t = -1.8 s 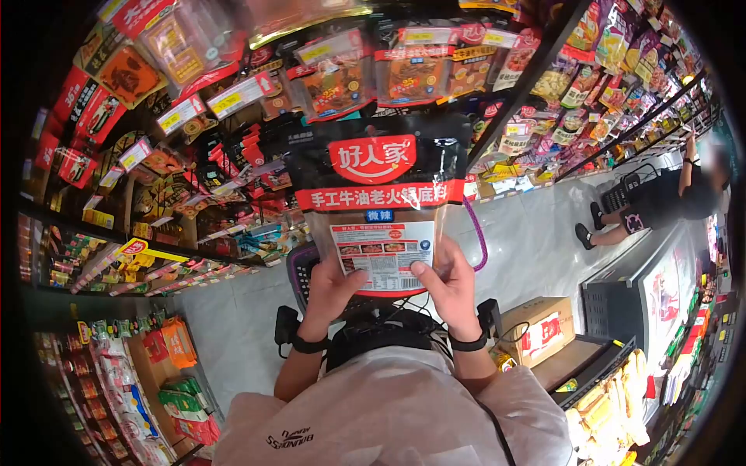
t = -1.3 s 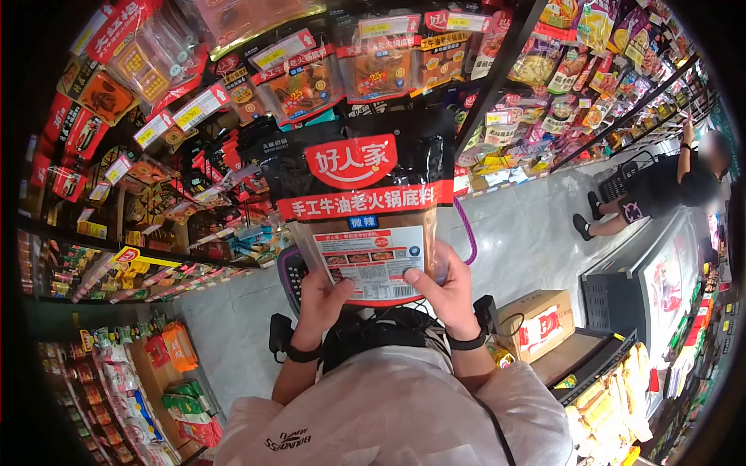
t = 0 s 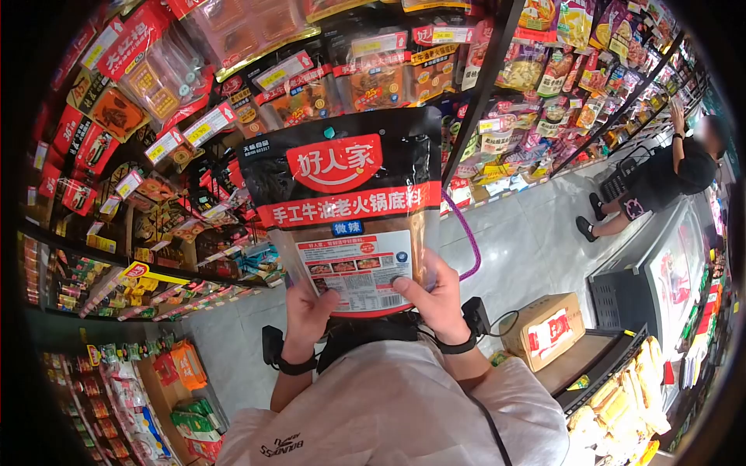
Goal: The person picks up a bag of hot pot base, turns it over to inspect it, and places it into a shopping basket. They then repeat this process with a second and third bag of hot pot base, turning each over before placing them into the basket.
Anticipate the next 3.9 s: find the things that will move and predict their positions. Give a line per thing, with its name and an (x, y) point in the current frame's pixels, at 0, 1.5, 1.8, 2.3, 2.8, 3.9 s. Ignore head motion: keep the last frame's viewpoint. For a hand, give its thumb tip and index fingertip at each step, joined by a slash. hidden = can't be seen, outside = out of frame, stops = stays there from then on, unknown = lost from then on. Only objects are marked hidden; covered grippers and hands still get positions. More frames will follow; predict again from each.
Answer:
black and red hot pot base bag: (349, 216) (357, 196) (335, 206) (332, 211) (338, 212) (345, 203)
left hand: (335, 291)/(336, 270) (331, 281)/(332, 253) (318, 289)/(319, 262) (314, 293)/(316, 267) (318, 292)/(322, 265) (323, 286)/(330, 262)
right hand: (395, 285)/(398, 244) (406, 294)/(406, 253) (392, 294)/(389, 251) (389, 299)/(387, 256) (393, 299)/(391, 260) (401, 296)/(393, 277)

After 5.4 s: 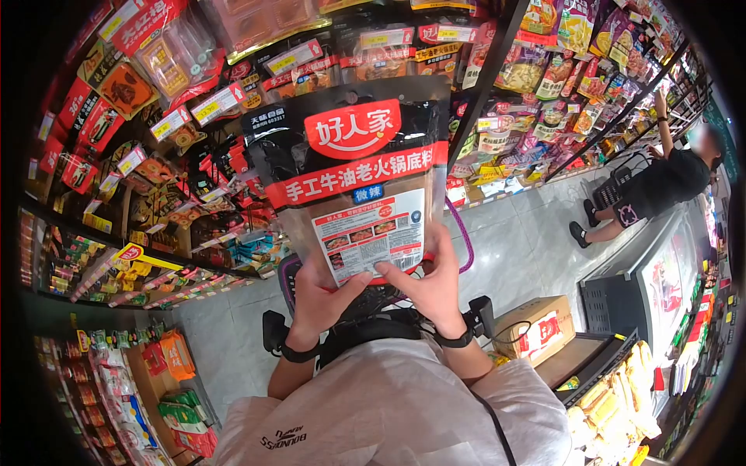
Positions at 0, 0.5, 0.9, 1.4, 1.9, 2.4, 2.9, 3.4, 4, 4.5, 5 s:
black and red hot pot base bag: (361, 186) (356, 183) (351, 184) (347, 182) (333, 169) (332, 156) (333, 164) (337, 160) (335, 161) (338, 160) (344, 170)
left hand: (365, 276)/(349, 239) (359, 277)/(346, 240) (347, 280)/(334, 239) (341, 284)/(328, 243) (331, 281)/(313, 240) (321, 281)/(301, 234) (328, 287)/(308, 239) (331, 289)/(312, 240) (329, 289)/(311, 241) (322, 285)/(310, 239) (323, 283)/(318, 239)
right hand: (387, 263)/(416, 216) (389, 265)/(409, 226) (381, 275)/(400, 231) (381, 272)/(399, 233) (370, 267)/(386, 221) (361, 274)/(380, 215) (370, 279)/(387, 221) (376, 273)/(393, 214) (377, 275)/(392, 214) (380, 270)/(395, 212) (384, 270)/(398, 216)

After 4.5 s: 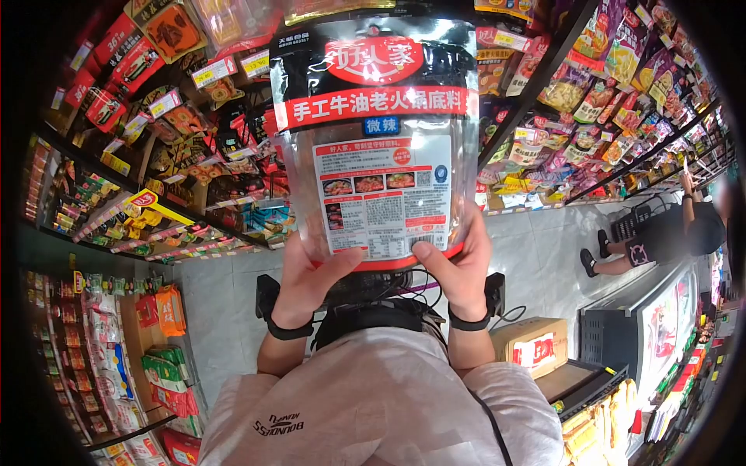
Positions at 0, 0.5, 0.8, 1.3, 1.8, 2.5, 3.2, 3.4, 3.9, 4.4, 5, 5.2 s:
black and red hot pot base bag: (379, 139) (381, 151) (375, 156) (361, 167) (362, 195) (371, 258) stops
black and red hot pot base bag: (365, 42) (365, 42) (365, 42) (365, 42) (365, 42) (365, 42) (365, 42) (365, 42) (365, 42) (365, 42) (326, 54) (325, 75)
left hand: (356, 253)/(352, 204) (355, 251)/(357, 206) (352, 253)/(355, 207) (344, 258)/(351, 215) (341, 258)/(350, 226) (324, 270)/(322, 262) (284, 331)/(289, 335) (281, 320)/(286, 323) (284, 297)/(288, 301) (294, 270)/(300, 273) (305, 238)/(312, 239) (301, 233)/(309, 232)
right hand: (417, 247)/(441, 192) (419, 249)/(442, 197) (416, 251)/(437, 202) (410, 254)/(427, 210) (418, 248)/(424, 220) (383, 240)/(384, 236) (364, 249)/(367, 247) (341, 259)/(340, 256) (360, 201)/(356, 202) (372, 87)/(369, 91) (360, 127)/(354, 123) (361, 149)/(360, 138)

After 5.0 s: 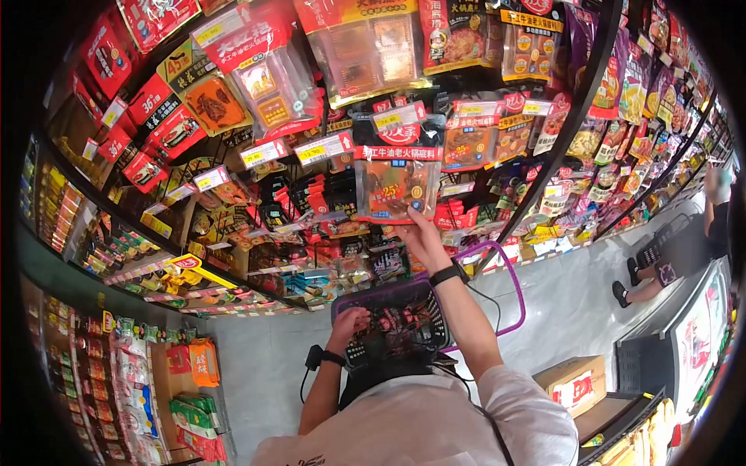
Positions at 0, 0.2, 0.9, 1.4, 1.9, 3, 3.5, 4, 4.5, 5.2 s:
black and red hot pot base bag: (397, 167) (394, 194) (394, 247) (447, 273) (448, 274) (454, 267) (455, 268) (452, 273) (445, 275) (423, 269)
left hand: (357, 311)/(364, 310) (356, 307)/(363, 306) (408, 299)/(407, 269) (428, 316)/(431, 291) (428, 319)/(433, 295) (440, 315)/(436, 286) (445, 317)/(442, 292) (441, 324)/(437, 294) (444, 334)/(439, 301) (441, 337)/(435, 302)
right hand: (411, 211)/(405, 207) (415, 234)/(411, 221) (448, 322)/(445, 310) (505, 329)/(493, 308) (483, 359)/(484, 318) (468, 349)/(465, 318) (463, 349)/(464, 312) (463, 347)/(461, 314) (462, 346)/(457, 317) (471, 338)/(468, 312)

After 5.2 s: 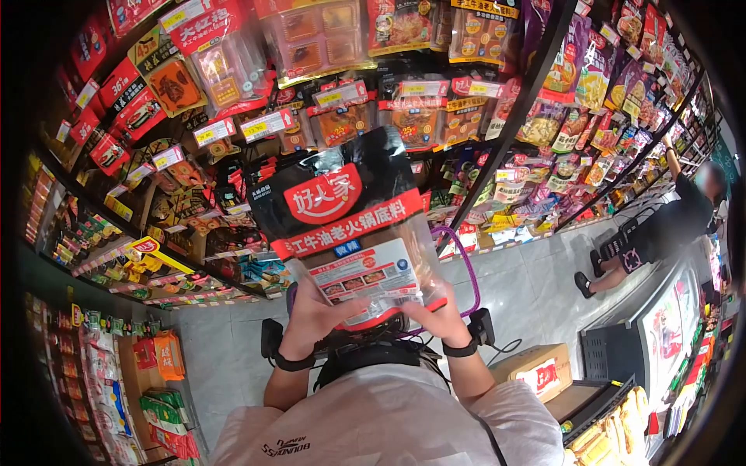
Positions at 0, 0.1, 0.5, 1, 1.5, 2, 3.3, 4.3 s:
black and red hot pot base bag: (347, 233) (344, 233) (357, 248) (355, 251) (354, 255) (350, 256) (348, 262) (364, 190)
left hand: (367, 303)/(361, 267) (363, 302)/(356, 267) (363, 310)/(359, 276) (359, 310)/(355, 281) (357, 307)/(355, 284) (354, 307)/(352, 286) (347, 316)/(345, 289) (348, 288)/(318, 209)
right hand: (402, 307)/(399, 280) (413, 307)/(410, 274) (397, 302)/(398, 287) (396, 302)/(393, 295) (397, 302)/(395, 288) (396, 303)/(394, 291) (401, 308)/(398, 290) (397, 294)/(371, 263)

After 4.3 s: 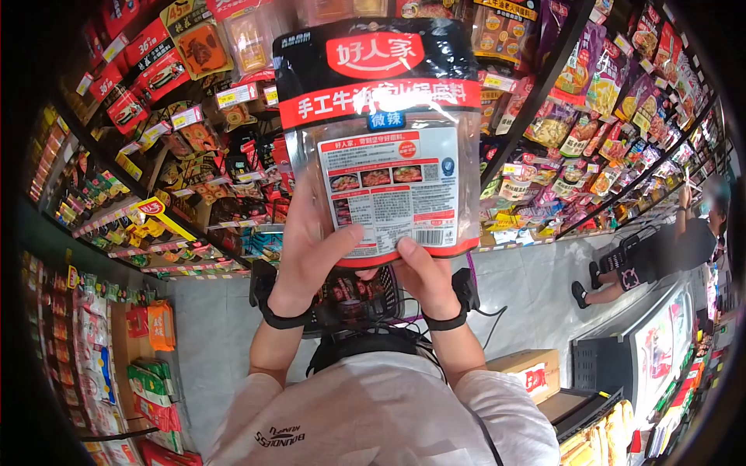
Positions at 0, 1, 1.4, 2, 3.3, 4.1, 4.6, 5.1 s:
black and red hot pot base bag: (382, 140) (330, 126) (313, 104) (246, 137) (303, 119) (258, 134) (270, 121) (271, 125)
left hand: (358, 227)/(338, 155) (300, 250)/(282, 166) (270, 240)/(264, 174) (219, 234)/(221, 191) (279, 210)/(270, 169) (247, 215)/(239, 174) (254, 216)/(247, 172) (253, 217)/(253, 176)
right hand: (404, 241)/(381, 213) (358, 239)/(346, 205) (322, 239)/(325, 193) (288, 218)/(293, 200) (351, 195)/(342, 181) (316, 186)/(308, 174) (319, 194)/(314, 178) (316, 204)/(315, 180)

